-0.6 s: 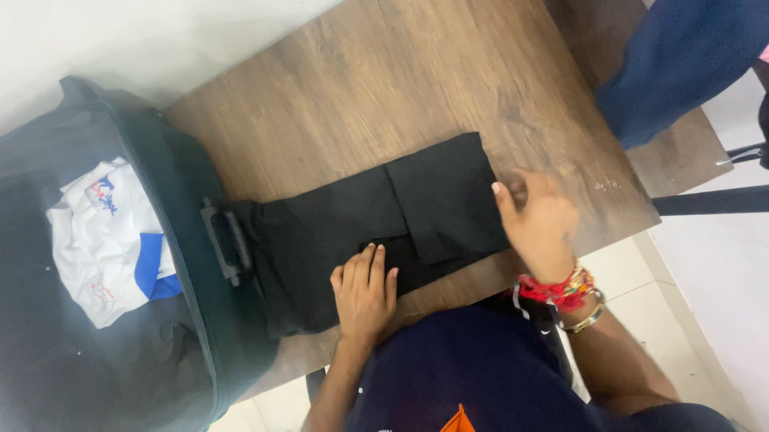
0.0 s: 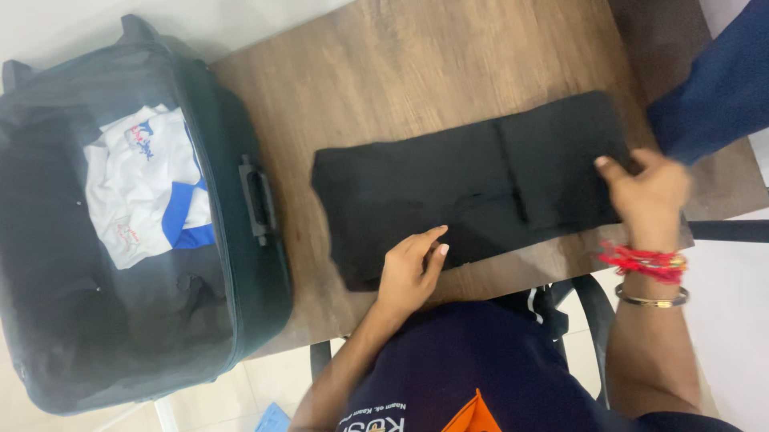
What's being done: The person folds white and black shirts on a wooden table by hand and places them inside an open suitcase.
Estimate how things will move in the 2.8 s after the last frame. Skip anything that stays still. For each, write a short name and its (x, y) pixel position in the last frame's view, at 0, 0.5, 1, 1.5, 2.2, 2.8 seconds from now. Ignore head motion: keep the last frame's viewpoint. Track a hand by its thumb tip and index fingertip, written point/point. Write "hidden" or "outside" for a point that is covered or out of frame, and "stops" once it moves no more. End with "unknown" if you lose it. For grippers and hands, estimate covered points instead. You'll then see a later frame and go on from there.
black T-shirt with white print: (463, 192) (404, 189) (412, 195) (413, 199) (413, 185) (411, 177)
left hand: (443, 246)/(442, 227) (346, 209)/(383, 192) (339, 200)/(356, 200) (379, 237)/(340, 213) (396, 230)/(377, 198) (390, 220)/(378, 205)
right hand: (600, 162)/(632, 157) (410, 248)/(414, 199) (490, 213)/(502, 188) (481, 194)/(512, 184) (426, 152)/(412, 125) (461, 180)/(478, 165)

